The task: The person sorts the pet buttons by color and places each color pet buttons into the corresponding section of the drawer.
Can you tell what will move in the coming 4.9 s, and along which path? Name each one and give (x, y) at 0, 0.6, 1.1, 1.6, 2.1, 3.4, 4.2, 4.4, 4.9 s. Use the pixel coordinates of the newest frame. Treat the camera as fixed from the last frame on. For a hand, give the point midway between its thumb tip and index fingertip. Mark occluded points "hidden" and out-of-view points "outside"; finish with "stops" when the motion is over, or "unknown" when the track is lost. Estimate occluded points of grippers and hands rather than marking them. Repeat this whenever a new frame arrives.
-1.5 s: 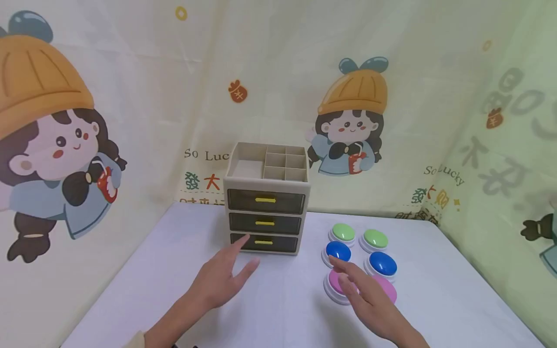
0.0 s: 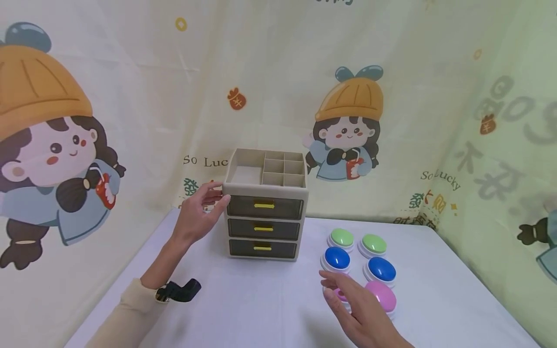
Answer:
left hand: (223, 192) (227, 182) stops
right hand: (318, 285) (314, 288) (311, 289) (307, 286) (291, 271) (271, 228) (267, 214) stops

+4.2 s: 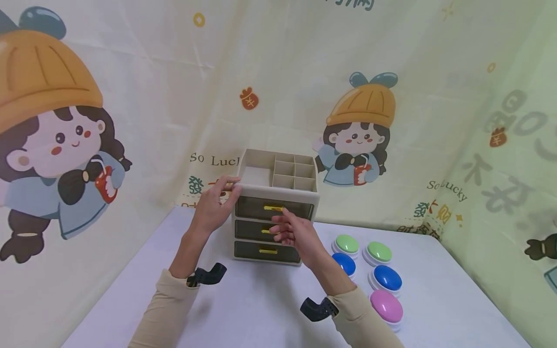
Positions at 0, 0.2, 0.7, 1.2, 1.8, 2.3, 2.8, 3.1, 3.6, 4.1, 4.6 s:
translucent gray drawer with yellow handle: (273, 210) (274, 209) (273, 209) (273, 210) (272, 223) (272, 231) (270, 236) stops
right hand: (277, 217) (277, 215) (276, 213) (276, 215) (275, 233) (275, 245) (273, 252) (272, 255) (269, 280) (292, 284) (305, 282)

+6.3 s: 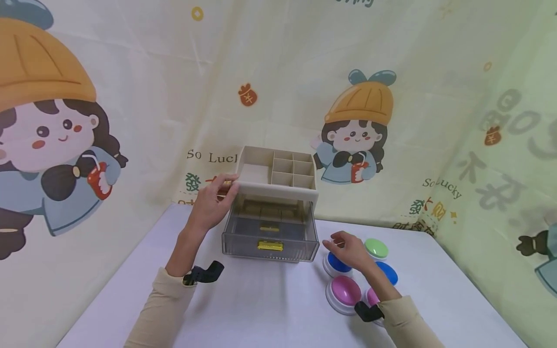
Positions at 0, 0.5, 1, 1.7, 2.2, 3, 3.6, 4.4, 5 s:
green pet button: (343, 242) (343, 242) (343, 242) (343, 242) (342, 240) (343, 240) (344, 231) stops
right hand: (328, 244) (336, 241) (342, 239) (346, 239) (347, 241) (346, 240) (347, 232) (351, 233) (351, 229)

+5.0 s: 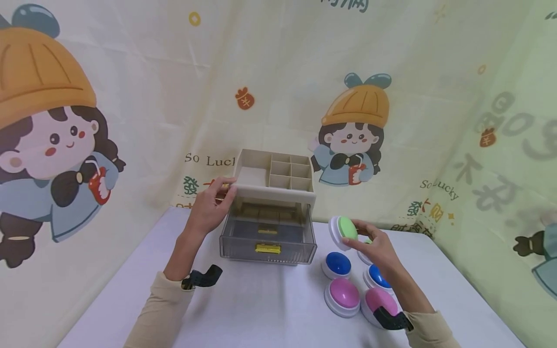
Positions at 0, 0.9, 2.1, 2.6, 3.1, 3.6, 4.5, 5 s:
green pet button: (344, 232) (339, 219) (309, 211) (297, 211) (282, 211) (271, 214) (254, 220) (248, 226)
right hand: (348, 231) (343, 218) (313, 210) (300, 210) (284, 211) (272, 213) (252, 222) (248, 226)

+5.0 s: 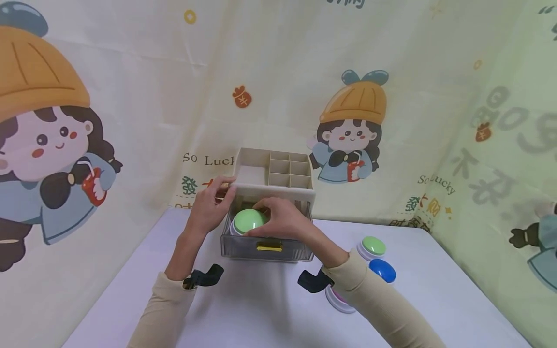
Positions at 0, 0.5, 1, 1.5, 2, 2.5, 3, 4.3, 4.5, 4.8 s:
right hand: (248, 224) (248, 219) (260, 196) (276, 193) (294, 193) (298, 196) (309, 194) (346, 207) (350, 211) (354, 214)

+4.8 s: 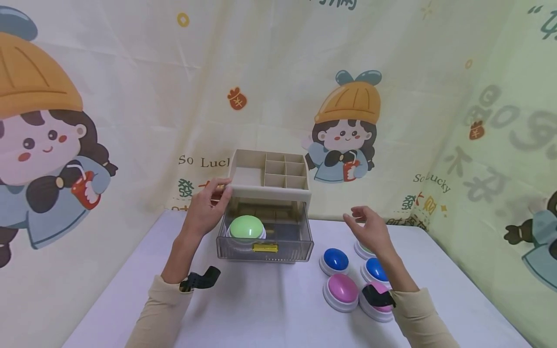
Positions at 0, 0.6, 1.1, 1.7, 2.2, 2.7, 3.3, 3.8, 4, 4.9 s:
right hand: (350, 214) (358, 222) (361, 227) (368, 231) (370, 234) (370, 238) (371, 242) (371, 245) (371, 245) (379, 243)

